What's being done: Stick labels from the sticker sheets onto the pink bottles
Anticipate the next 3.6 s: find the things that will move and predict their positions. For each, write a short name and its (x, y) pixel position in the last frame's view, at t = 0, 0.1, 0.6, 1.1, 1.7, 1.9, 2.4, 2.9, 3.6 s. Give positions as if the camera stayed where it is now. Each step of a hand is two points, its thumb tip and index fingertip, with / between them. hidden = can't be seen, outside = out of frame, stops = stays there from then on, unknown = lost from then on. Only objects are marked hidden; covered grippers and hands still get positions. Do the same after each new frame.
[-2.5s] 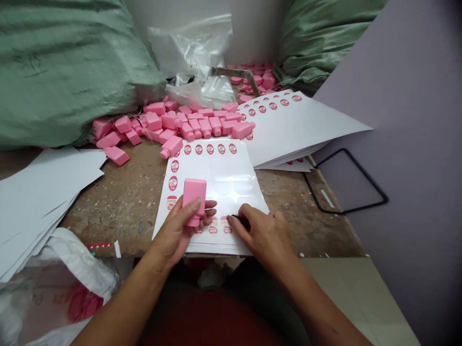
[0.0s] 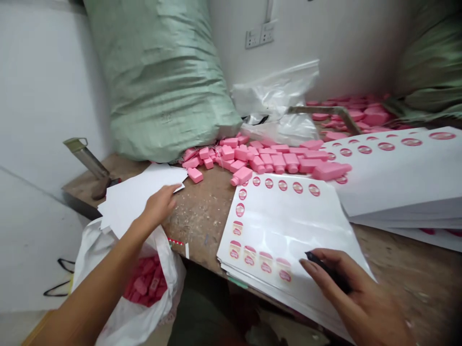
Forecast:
pink plastic bottle: (195, 175) (195, 175) (205, 181) (279, 287) (277, 295) (260, 250) (251, 238) (279, 269) (280, 271)
pink and cream label sticker: (284, 270) (284, 270) (284, 270) (284, 270) (284, 270) (284, 270) (311, 273) (291, 273) (291, 272)
small black peeling tool: (328, 271) (340, 274) (325, 284) (317, 277) (322, 277) (316, 276) hidden hidden hidden
left hand: (177, 201)/(183, 189) (189, 183)/(195, 171) (212, 182)/(215, 180) (273, 294)/(289, 266) (271, 302)/(288, 278) (274, 257)/(270, 244) (269, 241)/(259, 230) (275, 235)/(295, 244) (295, 264)/(295, 253)
right hand: (305, 265)/(308, 258) (313, 264)/(310, 260) (316, 275)/(309, 273) (308, 269)/(304, 269) (308, 267)/(305, 269) (305, 268)/(307, 271) (320, 262)/(341, 288) (307, 261)/(330, 287) (304, 258)/(324, 283)

